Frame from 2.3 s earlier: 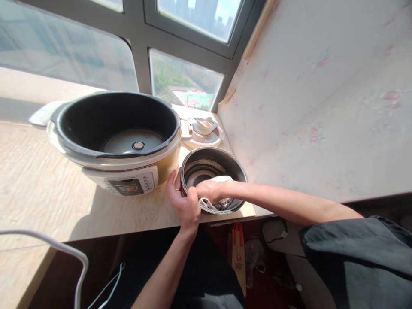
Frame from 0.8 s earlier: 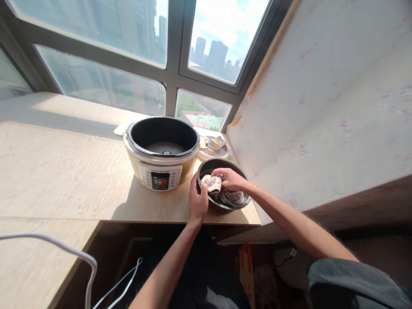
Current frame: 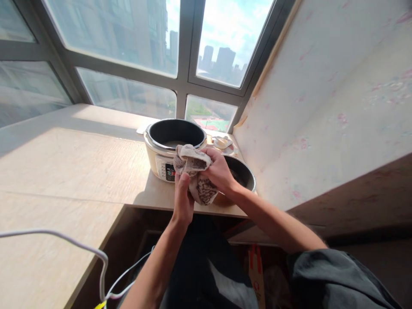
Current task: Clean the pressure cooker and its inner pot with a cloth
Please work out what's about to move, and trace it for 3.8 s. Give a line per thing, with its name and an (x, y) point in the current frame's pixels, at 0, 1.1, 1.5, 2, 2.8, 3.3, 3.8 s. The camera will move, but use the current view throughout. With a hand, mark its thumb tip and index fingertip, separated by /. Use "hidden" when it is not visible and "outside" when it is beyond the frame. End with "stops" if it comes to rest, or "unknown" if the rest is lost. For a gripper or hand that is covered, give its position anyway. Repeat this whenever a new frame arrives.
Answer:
patterned beige cloth: (196, 172) (196, 185) stops
gold inner pot with dark interior: (236, 179) (230, 179) (231, 179) (229, 176) (226, 172) (225, 171) (230, 179)
left hand: (185, 170)/(190, 160) (199, 184)/(190, 178) (203, 182)/(197, 174) (201, 181)/(197, 173) (199, 183)/(197, 175) stops
right hand: (191, 166)/(193, 158) (243, 185)/(247, 175) (248, 191)/(247, 179) (246, 176)/(241, 168) (238, 185)/(242, 182) (240, 187)/(242, 181) (250, 185)/(250, 180)

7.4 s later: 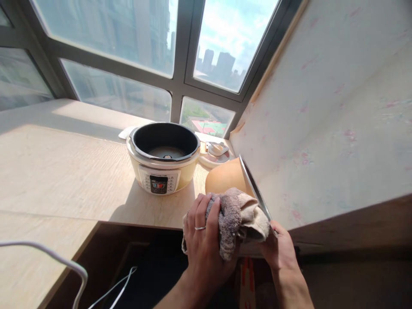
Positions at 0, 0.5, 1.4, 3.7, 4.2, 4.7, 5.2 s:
patterned beige cloth: (233, 220) (210, 192) (203, 180) (195, 195) (193, 201) stops
gold inner pot with dark interior: (235, 191) (244, 207) (236, 215) (227, 193) stops
left hand: (236, 233)/(221, 200) (208, 191)/(207, 176) (201, 178)/(202, 171) (199, 196)/(192, 188) (196, 193)/(193, 189) stops
right hand: (260, 216)/(263, 222) (262, 233)/(268, 231) (262, 235)/(262, 224) (244, 186)/(246, 184) (246, 181)/(244, 178) (237, 208)/(240, 198) (250, 200)/(246, 192)

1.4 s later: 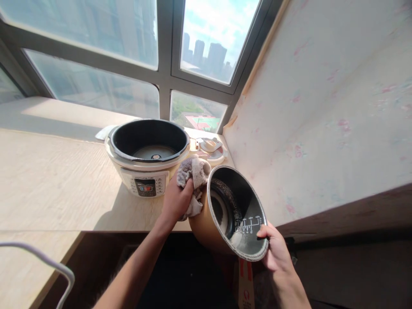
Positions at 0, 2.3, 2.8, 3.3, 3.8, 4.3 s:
patterned beige cloth: (194, 180) (187, 195) (185, 201) (187, 203) (188, 201) (184, 205)
gold inner pot with dark interior: (230, 213) (221, 191) stops
left hand: (191, 178)/(192, 170) (191, 196)/(184, 188) (188, 193)/(185, 188) (188, 196)/(184, 188) (188, 194)/(185, 187) (184, 197)/(182, 190)
right hand: (256, 232)/(256, 221) (238, 182)/(239, 181) (240, 177)/(238, 174) (231, 206)/(234, 195) (244, 196)/(240, 188) (235, 179)/(234, 177)

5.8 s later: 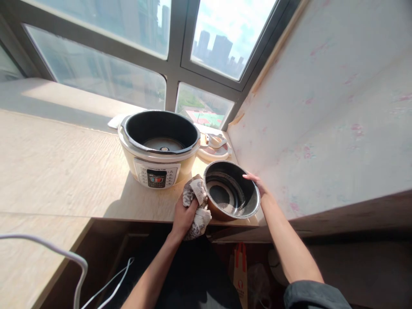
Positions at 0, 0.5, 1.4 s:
right hand: (243, 176)/(237, 172) (244, 207)/(248, 192) (241, 173)/(230, 164)

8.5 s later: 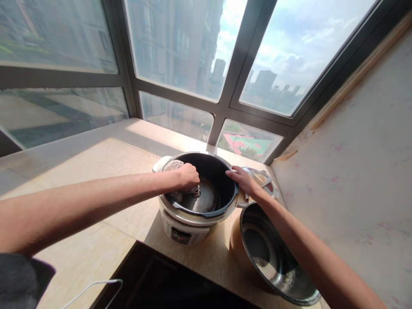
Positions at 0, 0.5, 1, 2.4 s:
patterned beige cloth: (180, 179) (197, 202) (222, 186) (183, 170)
left hand: (187, 191)/(190, 191) (209, 203)/(208, 204) (226, 179)/(222, 175) (193, 183)/(195, 180)

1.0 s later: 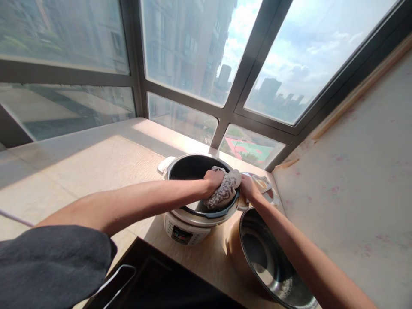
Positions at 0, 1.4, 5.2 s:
patterned beige cloth: (223, 189) (186, 170) (150, 230)
left hand: (228, 182)/(224, 178) (195, 183)/(197, 181) (156, 228)/(149, 220)

